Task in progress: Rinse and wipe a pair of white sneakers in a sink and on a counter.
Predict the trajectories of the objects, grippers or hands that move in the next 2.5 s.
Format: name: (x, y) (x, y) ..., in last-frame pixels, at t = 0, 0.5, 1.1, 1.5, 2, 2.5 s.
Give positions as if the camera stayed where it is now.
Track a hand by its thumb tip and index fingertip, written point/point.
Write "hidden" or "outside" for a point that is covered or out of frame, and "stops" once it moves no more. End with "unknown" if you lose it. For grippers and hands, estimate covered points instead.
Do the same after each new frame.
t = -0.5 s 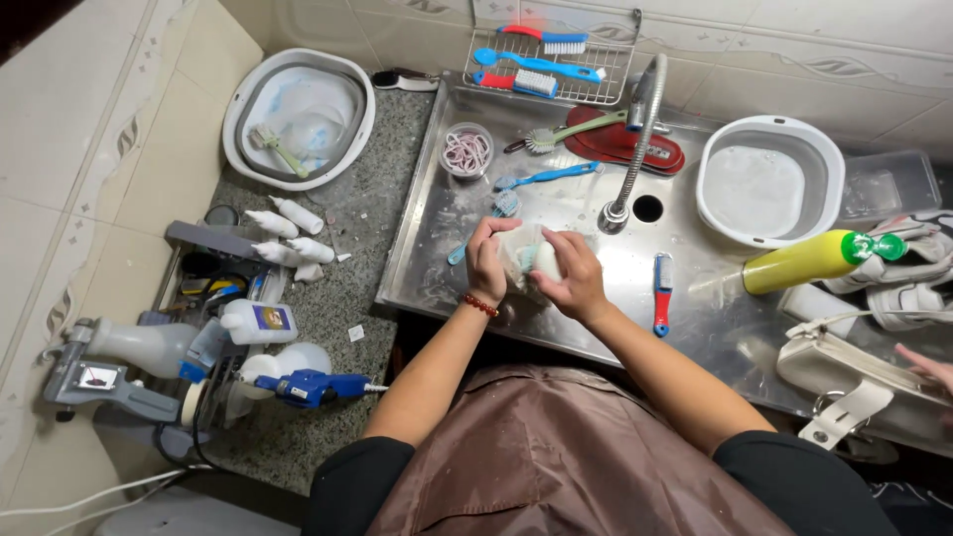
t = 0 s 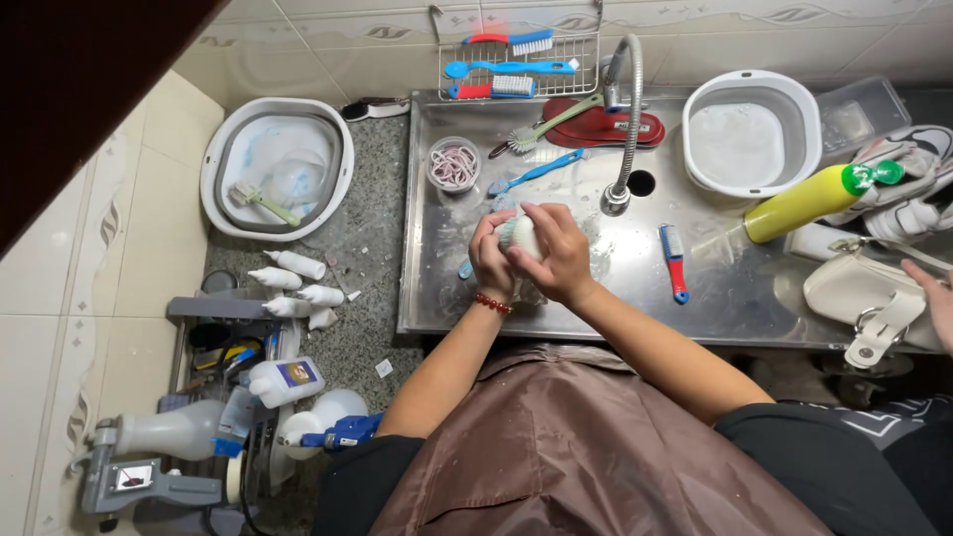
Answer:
white sneaker: (514, 261) (525, 242) stops
white scrub brush with teal bristles: (521, 235) (542, 254) (553, 239) (554, 245) (564, 231) (560, 218)
right hand: (519, 261)/(531, 217) (526, 262)/(546, 223) (540, 253)/(555, 213) (540, 253)/(551, 212) (546, 255)/(547, 215) (546, 249)/(543, 208)

